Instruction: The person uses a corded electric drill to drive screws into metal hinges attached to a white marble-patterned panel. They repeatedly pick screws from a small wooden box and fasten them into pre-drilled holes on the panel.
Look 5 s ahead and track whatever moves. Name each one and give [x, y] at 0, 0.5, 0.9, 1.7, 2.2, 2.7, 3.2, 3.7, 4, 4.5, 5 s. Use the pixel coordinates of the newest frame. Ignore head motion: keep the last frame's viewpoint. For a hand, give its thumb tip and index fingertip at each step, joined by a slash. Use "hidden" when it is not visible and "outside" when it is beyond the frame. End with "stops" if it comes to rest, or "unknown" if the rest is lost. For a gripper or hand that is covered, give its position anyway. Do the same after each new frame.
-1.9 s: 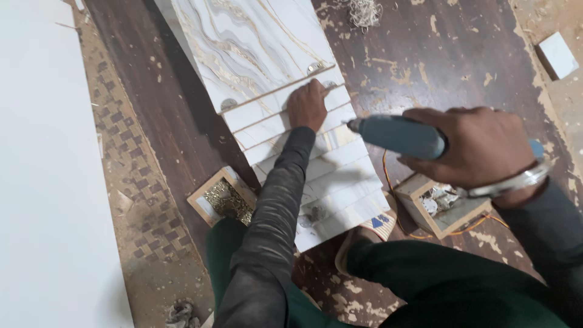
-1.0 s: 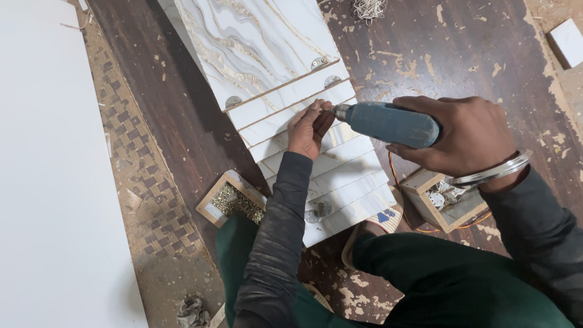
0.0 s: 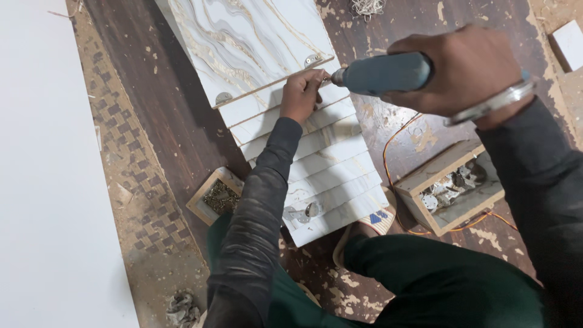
blue corded electric drill: [387, 74] [363, 60] [353, 57] [347, 61] [359, 67] [355, 144] [356, 160] [351, 170] [356, 151] [364, 143] [380, 132]
round metal hinge: hidden hidden hidden hidden hidden hidden hidden hidden hidden [306, 192] [292, 162]
small metal screw: hidden hidden hidden hidden hidden [295, 136] [296, 147] [283, 151] [272, 154] [283, 141] [291, 129]
left hand: [323, 72]/[329, 79] [307, 95]/[320, 77] [310, 94]/[316, 88] [308, 109]/[313, 106] [295, 125]/[302, 125] [285, 136]/[294, 132] [286, 147]/[295, 145] [274, 153]/[283, 148] [298, 177]/[301, 172] [299, 195]/[304, 184] [283, 155]/[278, 157]
right hand: [386, 95]/[394, 50] [365, 79]/[370, 37] [360, 78]/[360, 33] [359, 75]/[375, 35] [373, 84]/[359, 46] [367, 167]/[355, 120] [368, 187]/[355, 138] [370, 205]/[345, 151] [372, 182]/[355, 131] [382, 172]/[370, 123] [393, 164]/[385, 113]

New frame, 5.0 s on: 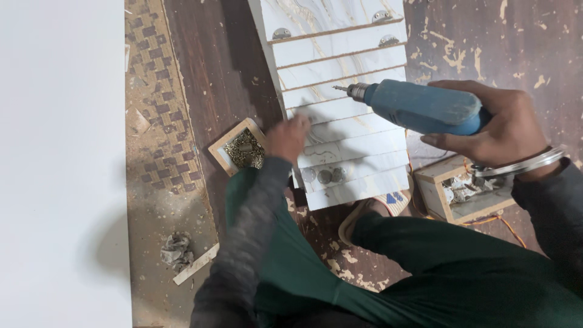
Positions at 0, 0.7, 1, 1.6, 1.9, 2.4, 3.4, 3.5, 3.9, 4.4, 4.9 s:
blue corded electric drill: [428, 108] [382, 40] [374, 42] [367, 43] [362, 40] [355, 34] [355, 29] [354, 29] [350, 33] [376, 27] [355, 28]
round metal hinge: [313, 132] [305, 65] [307, 65] [308, 66] [308, 66] [309, 67] [307, 65] stops
small metal screw: [336, 87] [311, 48] [308, 55] [306, 59] [307, 59] [307, 58] hidden hidden hidden hidden hidden
left hand: [306, 123]/[300, 124] [301, 69]/[300, 64] [302, 69]/[300, 66] [304, 69]/[301, 66] [307, 71]/[301, 67] [306, 73]/[301, 68] [303, 86]/[292, 59] [304, 82]/[293, 60] [298, 70]/[297, 65] stops
right hand: [433, 143]/[438, 90] [389, 78]/[391, 12] [383, 75]/[384, 14] [376, 76]/[375, 18] [375, 71]/[370, 12] [367, 62]/[359, 9] [369, 58]/[361, 1] [367, 59]/[357, 5] [365, 60]/[352, 8] [390, 56]/[397, 2] [365, 52]/[360, 2]

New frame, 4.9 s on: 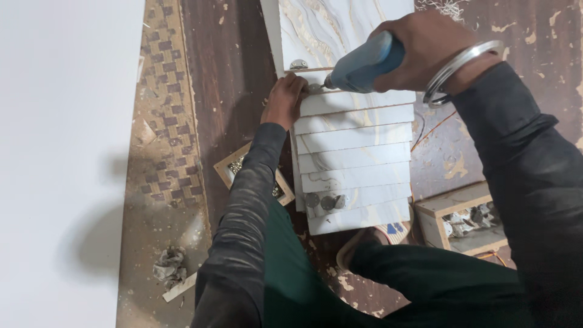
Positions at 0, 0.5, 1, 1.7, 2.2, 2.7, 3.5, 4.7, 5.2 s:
blue corded electric drill: [369, 64] [339, 65] [336, 76] [345, 66] [339, 62] [358, 65] [366, 76] [391, 74] [388, 73]
left hand: [303, 95]/[304, 87] [308, 97]/[306, 93] [312, 97]/[309, 91] [314, 94]/[309, 88] [311, 96]/[310, 88] [318, 93]/[308, 88] [301, 97]/[300, 85] [306, 93]/[301, 85] [300, 95]/[301, 85]
right hand: [376, 87]/[375, 41] [352, 90]/[353, 38] [362, 91]/[354, 63] [363, 93]/[353, 24] [344, 83]/[376, 43] [366, 90]/[384, 48] [372, 100]/[383, 66] [397, 99]/[389, 69] [395, 96]/[396, 72]

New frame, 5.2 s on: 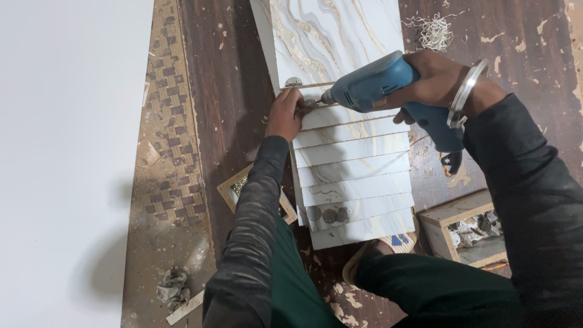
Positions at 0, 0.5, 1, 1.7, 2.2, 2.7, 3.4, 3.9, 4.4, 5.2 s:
blue corded electric drill: [381, 86] [380, 91] [388, 91] [434, 158] [402, 156] [388, 168] [388, 168] [387, 174] [382, 169] [376, 176]
small wooden box of screws: [244, 191] [244, 191] [244, 191] [244, 191] [244, 191] [244, 191] [244, 191] [244, 191] [244, 191] [259, 188]
left hand: [299, 112]/[299, 102] [297, 109]/[297, 100] [298, 107]/[296, 100] [299, 112]/[293, 109] [304, 133]/[306, 118] [298, 133]/[301, 119] [298, 135]/[295, 118] [286, 143]/[289, 113] [281, 134]/[286, 109] [260, 179]/[252, 168]
right hand: [388, 108]/[389, 85] [388, 116]/[386, 92] [397, 118]/[394, 90] [441, 203]/[441, 135] [414, 196]/[410, 134] [402, 203]/[391, 146] [399, 205]/[389, 148] [402, 211]/[390, 151] [398, 208]/[390, 150] [392, 210]/[382, 154]

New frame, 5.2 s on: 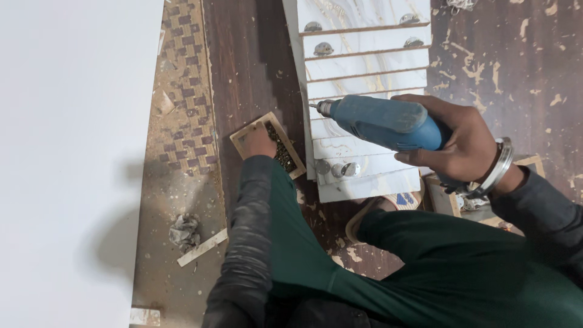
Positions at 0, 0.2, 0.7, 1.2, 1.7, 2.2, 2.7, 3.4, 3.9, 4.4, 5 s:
blue corded electric drill: [390, 125] [393, 133] [389, 141] [398, 136] [403, 132] [407, 125] [398, 122] [398, 122] [411, 117] [465, 104] [450, 110]
small metal screw: hidden hidden hidden hidden hidden hidden [314, 104] [309, 106] [316, 94] [373, 39] [360, 53]
left hand: [270, 140]/[262, 130] [284, 155]/[282, 158] [290, 168]/[275, 148] [284, 161]/[274, 151] [277, 148]/[278, 149] [280, 129]/[285, 123] [301, 110]/[303, 104] [301, 104]/[307, 105] [309, 93]/[314, 89] [319, 65]/[312, 52] [320, 60]/[317, 59]
right hand: [402, 159]/[398, 103] [405, 167]/[397, 113] [402, 171]/[391, 118] [412, 170]/[403, 115] [415, 164]/[407, 110] [417, 157]/[413, 104] [413, 157]/[408, 100] [412, 155]/[408, 101] [417, 143]/[412, 101] [471, 125]/[465, 102] [454, 133]/[455, 109]

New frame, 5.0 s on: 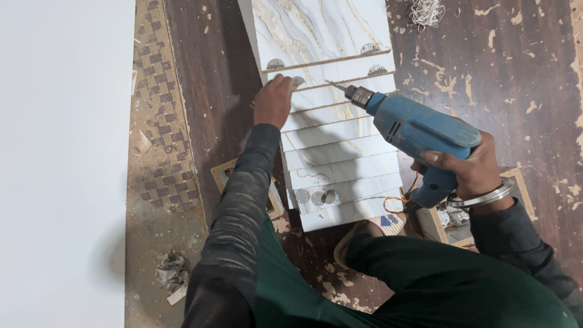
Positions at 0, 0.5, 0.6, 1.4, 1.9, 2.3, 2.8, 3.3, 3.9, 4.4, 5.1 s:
blue corded electric drill: [423, 132] [430, 113] [433, 109] [428, 114] [424, 116] [415, 109] [400, 99] [398, 104] [381, 106] [367, 96] [363, 94]
round metal hinge: [297, 82] [310, 82] [308, 82] [309, 81] [307, 84] [304, 85] [301, 86] [283, 89] [294, 87] stops
small metal screw: [328, 81] [329, 69] [335, 64] [326, 70] [326, 73] [316, 72] [316, 75] [309, 78] [303, 83] [298, 85] [298, 87]
left hand: [295, 86]/[291, 85] [302, 79]/[303, 79] [300, 79]/[302, 81] [299, 81]/[302, 80] [297, 85]/[299, 83] [303, 90]/[296, 88] [296, 91]/[293, 90] [281, 94]/[275, 94] [291, 93]/[286, 92] stops
right hand: [428, 155]/[428, 130] [435, 143]/[437, 106] [438, 137]/[440, 101] [431, 142]/[432, 111] [429, 142]/[431, 108] [422, 136]/[422, 99] [405, 124]/[408, 86] [402, 127]/[401, 92] [382, 127]/[385, 92] [369, 121]/[373, 79] [362, 119]/[371, 76]

